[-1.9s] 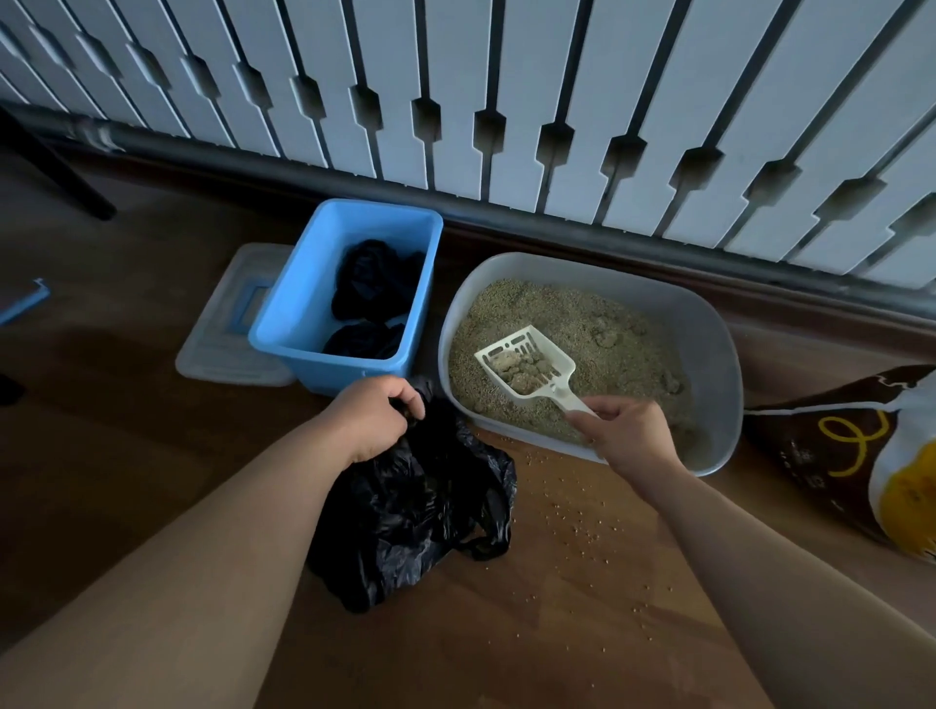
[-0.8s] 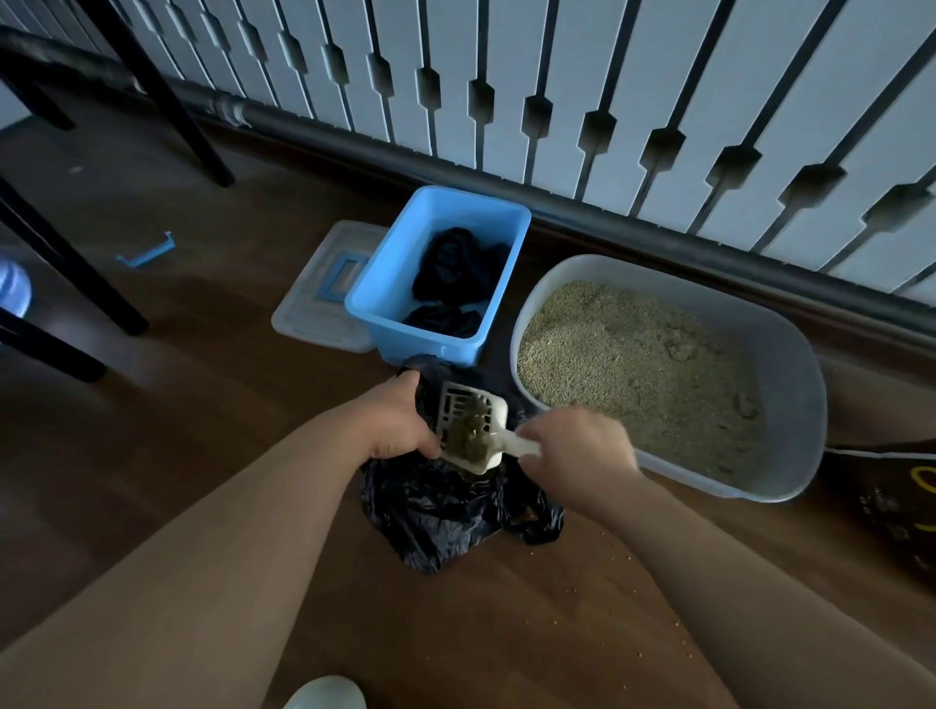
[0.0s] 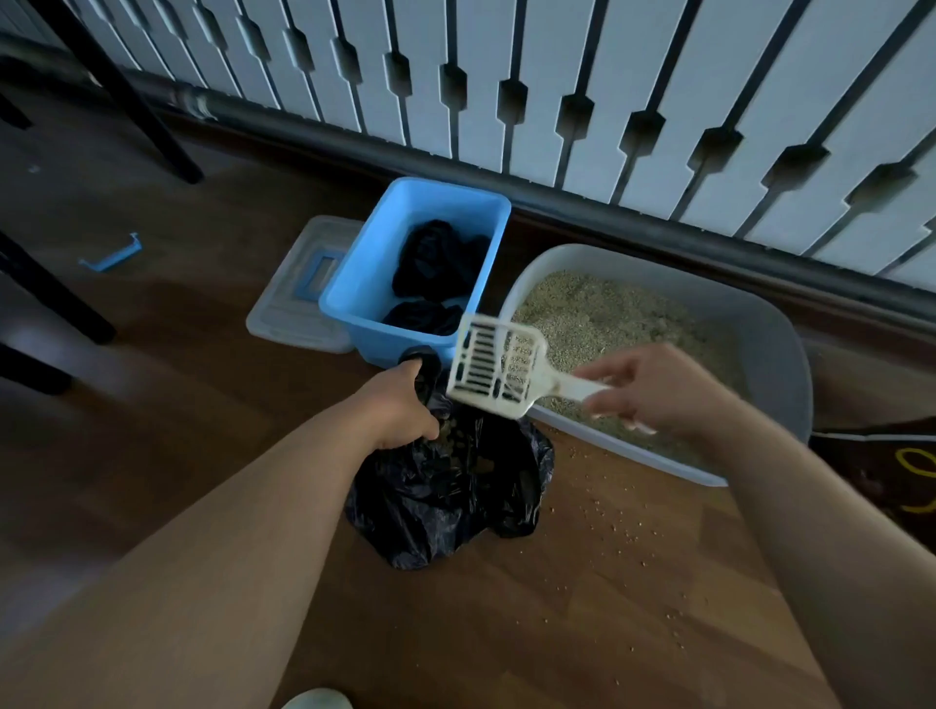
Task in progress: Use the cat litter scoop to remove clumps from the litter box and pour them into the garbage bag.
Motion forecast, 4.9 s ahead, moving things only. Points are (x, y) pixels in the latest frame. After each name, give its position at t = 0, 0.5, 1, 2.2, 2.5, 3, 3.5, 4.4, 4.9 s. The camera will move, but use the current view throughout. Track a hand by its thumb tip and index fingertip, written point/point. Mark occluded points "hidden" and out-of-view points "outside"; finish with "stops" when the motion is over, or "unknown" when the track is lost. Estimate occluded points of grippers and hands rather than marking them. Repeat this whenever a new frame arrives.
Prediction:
white slotted litter scoop: (507, 370) (561, 369) (657, 378) (615, 405) (640, 381) (680, 376) (657, 337) (653, 334) (624, 356)
black plastic garbage bag: (446, 475) (468, 474) (484, 475) (479, 477) (485, 471) (493, 471) (488, 467) (478, 467) (464, 468)
left hand: (436, 430)/(418, 355) (481, 410)/(473, 358) (502, 410)/(501, 354) (496, 403)/(501, 359) (516, 389)/(520, 333) (525, 394)/(526, 338) (515, 378)/(517, 331) (502, 388)/(506, 344) (465, 396)/(481, 374)
right hand: (586, 405)/(564, 379) (640, 384)/(591, 366) (729, 387)/(690, 380) (647, 423)/(639, 430) (680, 414)/(673, 421) (696, 403)/(702, 408) (658, 366)/(645, 373) (664, 394)/(666, 374) (645, 410)/(644, 394)

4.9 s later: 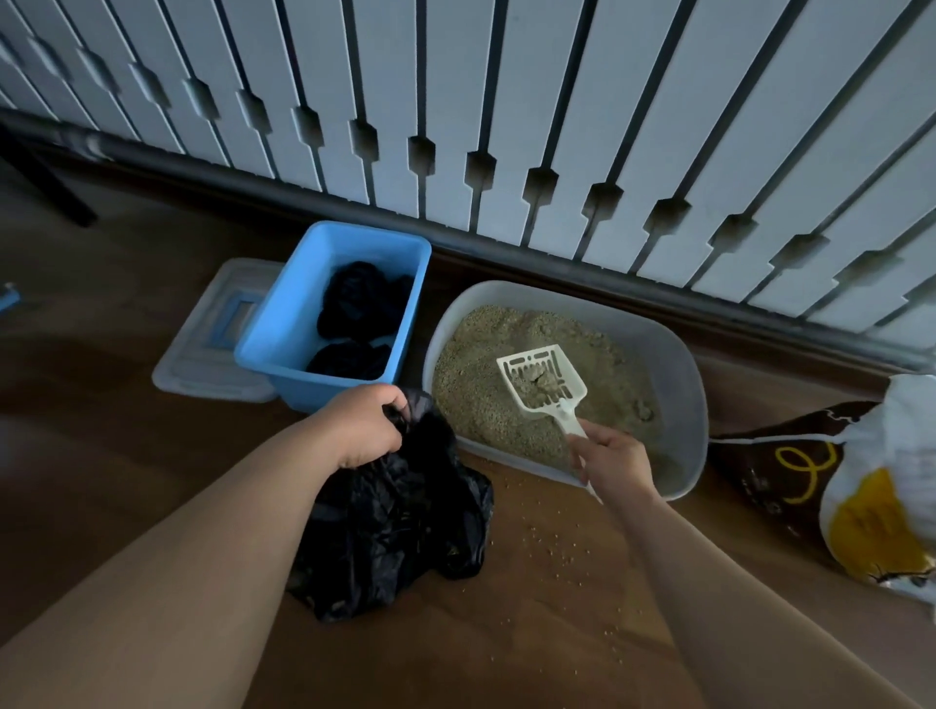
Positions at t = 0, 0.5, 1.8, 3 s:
white slotted litter scoop: (546, 386) (525, 393) (444, 439) (504, 336)
black plastic garbage bag: (398, 515) (383, 519) (380, 524) (427, 506)
left hand: (395, 440)/(410, 416) (351, 470)/(360, 425) (391, 449)/(369, 378) (434, 405)/(424, 373)
right hand: (568, 436)/(566, 420) (559, 444)/(554, 428) (507, 472)/(487, 459) (516, 359)/(514, 356)

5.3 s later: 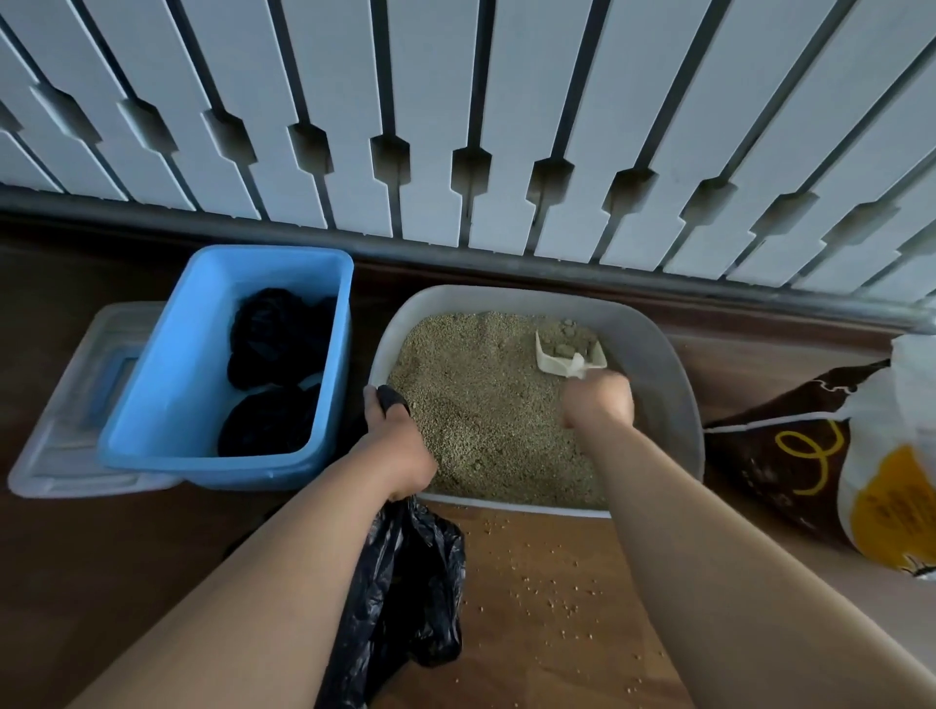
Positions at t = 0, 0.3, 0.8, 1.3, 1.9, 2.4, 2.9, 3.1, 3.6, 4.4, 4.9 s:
white slotted litter scoop: (570, 357) (574, 356) (567, 381) (525, 435) (363, 583) (324, 594) (449, 486) (499, 407) (458, 407) (508, 386) (494, 356)
black plastic garbage bag: (402, 585) (397, 585) (366, 592) (332, 642) (305, 688) (287, 701) (317, 654) (332, 639) (353, 620) (365, 610) (370, 606)
left hand: (412, 460)/(376, 395) (414, 455)/(379, 382) (393, 456)/(378, 414) (348, 540)/(339, 455) (305, 634)/(280, 513) (291, 640)/(273, 519) (368, 552)/(356, 444) (380, 525)/(377, 444) (405, 477)/(401, 441) (410, 467)/(414, 425) (407, 467)/(409, 435)
right hand: (580, 385)/(577, 386) (577, 402)/(585, 382) (590, 439)/(589, 409) (571, 499)/(565, 458) (458, 612)/(417, 585) (419, 603)/(369, 568) (531, 542)/(505, 531) (568, 474)/(533, 436) (542, 443)/(485, 412) (575, 424)/(536, 394) (551, 399)/(520, 362)

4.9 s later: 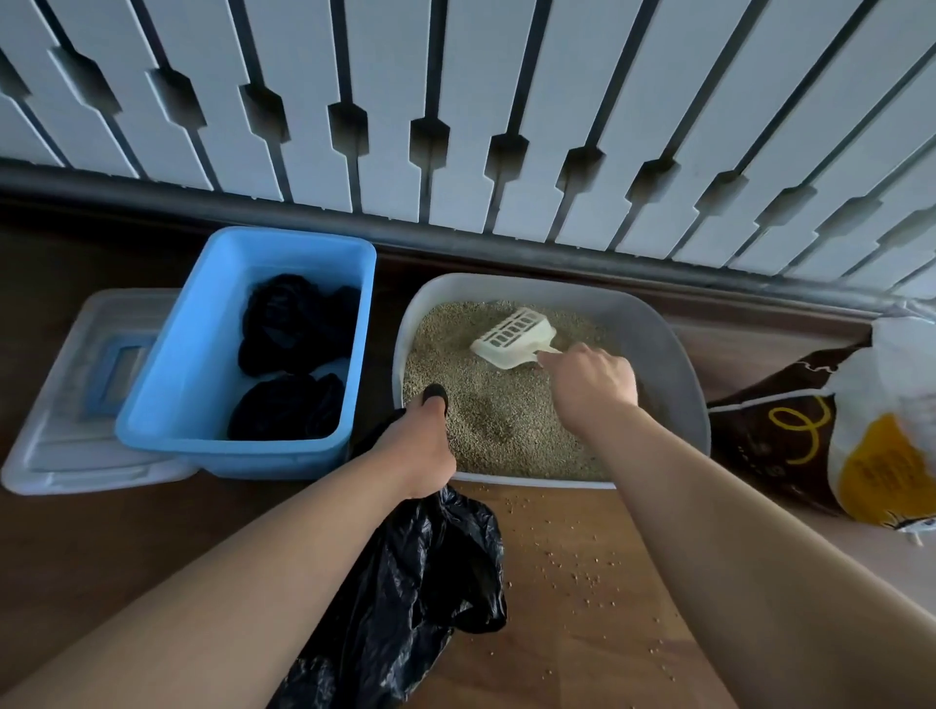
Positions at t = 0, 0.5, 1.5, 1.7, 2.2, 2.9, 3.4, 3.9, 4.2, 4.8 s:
white slotted litter scoop: (516, 339) (614, 348) (668, 443) (661, 444) (585, 450) (560, 428) (530, 406) (507, 412) (513, 420) (389, 605)
black plastic garbage bag: (407, 585) (402, 599) (406, 605) (406, 602) (405, 607) (392, 606) (398, 602) (407, 612) (403, 616) (363, 668)
left hand: (436, 448)/(434, 417) (473, 469)/(470, 434) (465, 476)/(468, 462) (463, 475)/(468, 468) (468, 471)/(469, 462) (452, 466)/(450, 448) (431, 461)/(427, 429) (373, 493)/(380, 454) (356, 572)/(342, 493) (347, 599)/(296, 483)
right hand: (574, 379)/(540, 345) (674, 401)/(637, 369) (727, 440)/(722, 451) (701, 439)/(710, 451) (614, 472)/(607, 479) (599, 469)/(589, 472) (583, 445)/(571, 450) (570, 448)/(554, 450) (577, 458)/(566, 459) (465, 584)/(452, 593)

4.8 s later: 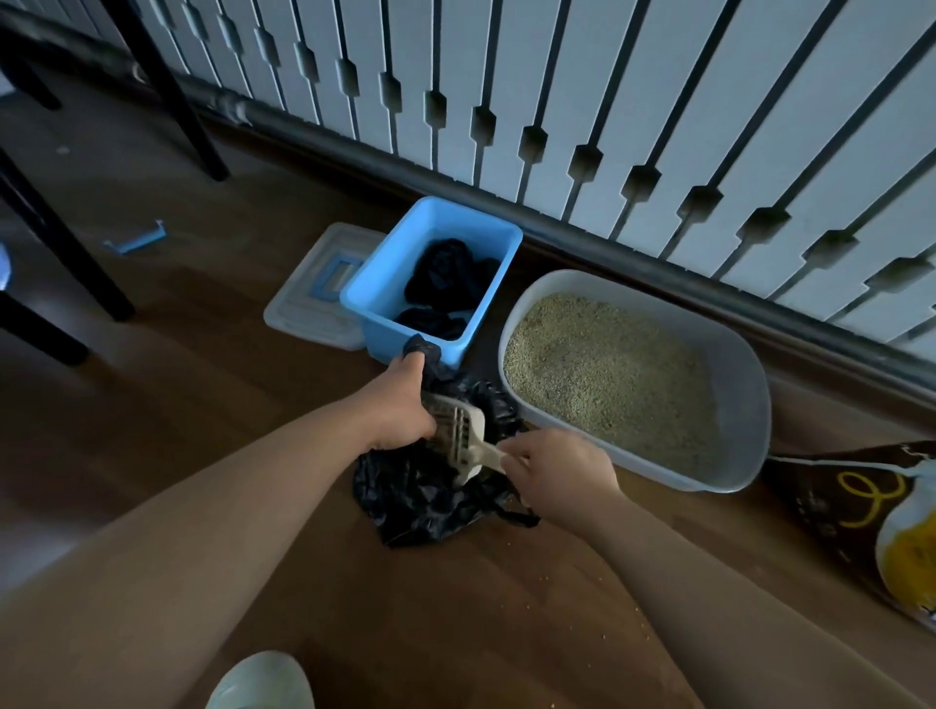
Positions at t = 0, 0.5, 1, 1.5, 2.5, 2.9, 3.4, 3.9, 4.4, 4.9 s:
white slotted litter scoop: (459, 440) (525, 394) (623, 405) (578, 371) (593, 365) (595, 369) (580, 374) (482, 425) (526, 393) (605, 407)
black plastic garbage bag: (431, 472) (457, 465) (474, 466) (473, 466) (474, 465) (473, 463) (464, 461) (443, 469) (458, 466) (474, 467)
left hand: (437, 425)/(429, 354) (480, 404)/(480, 350) (512, 393)/(504, 352) (512, 394)/(501, 365) (517, 395)/(508, 371) (487, 403)/(487, 379) (455, 424)/(448, 379) (452, 427)/(429, 368) (470, 418)/(449, 352) (516, 394)/(499, 361)
right hand: (509, 446)/(498, 455) (585, 425)/(572, 422) (665, 420)/(660, 426) (602, 390)/(588, 393) (619, 404)/(616, 399) (623, 408)/(620, 403) (612, 415)/(612, 412) (522, 445)/(513, 442) (579, 430)/(569, 421) (642, 417)/(643, 427)

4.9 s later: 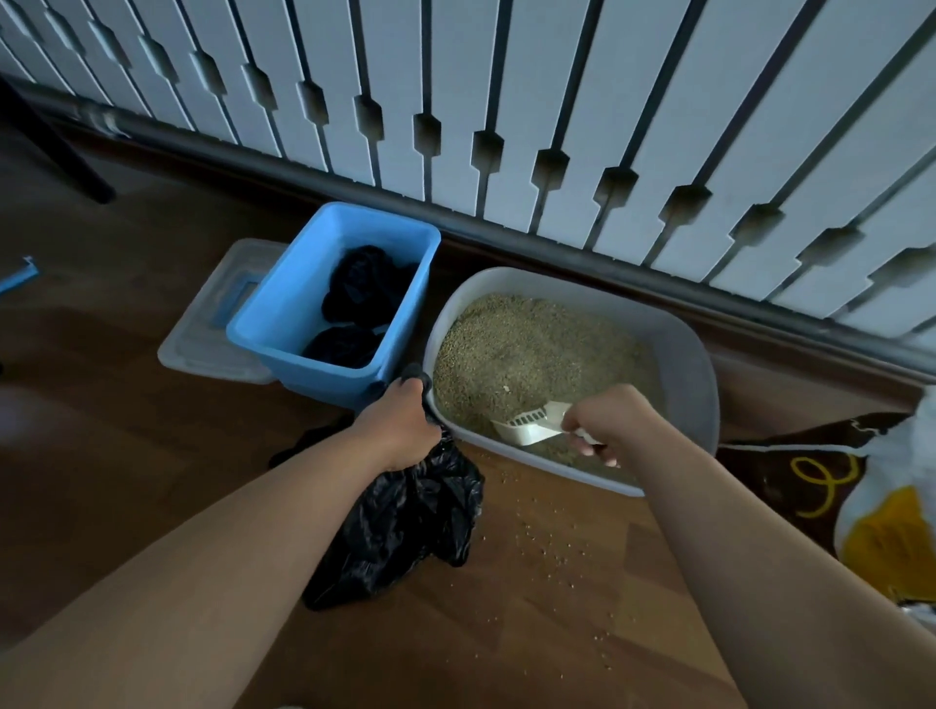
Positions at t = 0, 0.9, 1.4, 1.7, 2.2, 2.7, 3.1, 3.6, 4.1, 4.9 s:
white slotted litter scoop: (537, 424) (585, 360) (543, 320) (547, 371) (627, 357) (664, 417) (660, 450) (561, 405) (561, 366) (593, 382)
left hand: (437, 421)/(419, 383) (469, 417)/(447, 385) (462, 427)/(446, 387) (480, 426)/(459, 382) (484, 440)/(466, 400) (488, 451)/(473, 415) (487, 448)/(471, 408) (482, 445)/(464, 429) (484, 441)/(468, 428) (489, 439)/(468, 421)
right hand: (578, 430)/(578, 444) (609, 395)/(594, 387) (587, 355)/(565, 339) (596, 407)/(567, 387) (658, 396)/(647, 379) (700, 431)/(698, 445) (700, 443)/(691, 444) (578, 433)/(564, 425) (591, 401)/(582, 395) (625, 426)/(620, 419)

